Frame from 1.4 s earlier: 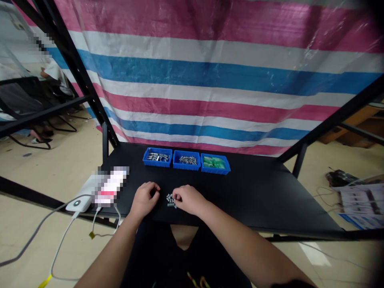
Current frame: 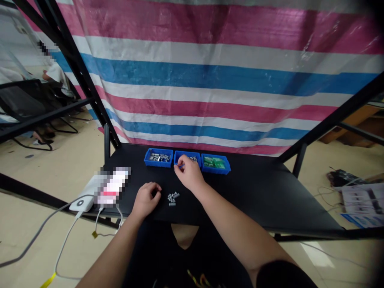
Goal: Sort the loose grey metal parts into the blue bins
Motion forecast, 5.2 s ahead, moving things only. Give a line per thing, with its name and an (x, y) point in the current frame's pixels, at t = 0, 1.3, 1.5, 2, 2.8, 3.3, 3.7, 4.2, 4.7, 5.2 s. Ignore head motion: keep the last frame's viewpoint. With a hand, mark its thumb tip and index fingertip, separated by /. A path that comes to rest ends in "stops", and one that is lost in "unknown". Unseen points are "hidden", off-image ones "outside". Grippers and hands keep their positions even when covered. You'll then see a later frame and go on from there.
right hand: (176, 166)/(177, 165) (177, 194)/(174, 191) (178, 198)/(174, 197) (181, 179)/(180, 178) (188, 166)/(186, 164) (181, 204)/(177, 204) (182, 175)/(180, 168) (177, 194)/(174, 195) (173, 197)/(167, 194) (185, 170)/(183, 163)

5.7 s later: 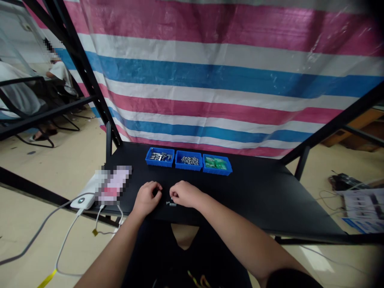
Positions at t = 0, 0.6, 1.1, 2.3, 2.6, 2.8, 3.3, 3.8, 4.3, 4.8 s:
bunch of small grey screws: (169, 202) (168, 203) (188, 163) hidden hidden hidden hidden hidden hidden hidden
left hand: (158, 192)/(161, 191) (158, 192)/(161, 191) (158, 192)/(161, 191) (145, 193)/(141, 183) (152, 199)/(152, 193) (151, 199)/(152, 194) (151, 197)/(152, 197) (143, 197)/(145, 197) (126, 228)/(128, 224) (134, 245)/(139, 239)
right hand: (175, 197)/(172, 200) (167, 208)/(164, 203) (187, 166)/(186, 160) (180, 210)/(176, 208) (172, 169)/(171, 155) (179, 177)/(179, 167) (196, 189)/(194, 190) (196, 188)/(194, 188) (198, 195)/(196, 194) (201, 197)/(199, 197)

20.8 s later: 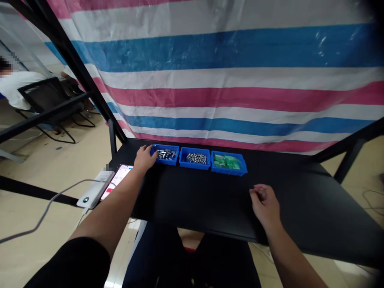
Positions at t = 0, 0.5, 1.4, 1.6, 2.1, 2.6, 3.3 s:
blue bin of long grey metal spacers: (164, 154) (166, 157) (166, 162) (169, 166) (175, 177) (180, 182) (199, 184)
blue bin of small silver screws: (195, 158) (195, 158) (195, 158) (195, 158) (204, 162) (211, 160) (207, 165)
left hand: (156, 152)/(152, 146) (154, 156)/(158, 153) (152, 165)/(151, 160) (157, 168)/(156, 158) (163, 182)/(162, 168) (171, 185)/(169, 170) (195, 170)/(189, 156)
right hand: (251, 190)/(255, 188) (250, 190)/(253, 189) (242, 189)/(247, 182) (233, 189)/(233, 177) (207, 172)/(208, 165) (212, 171)/(213, 167) (212, 178)/(215, 168)

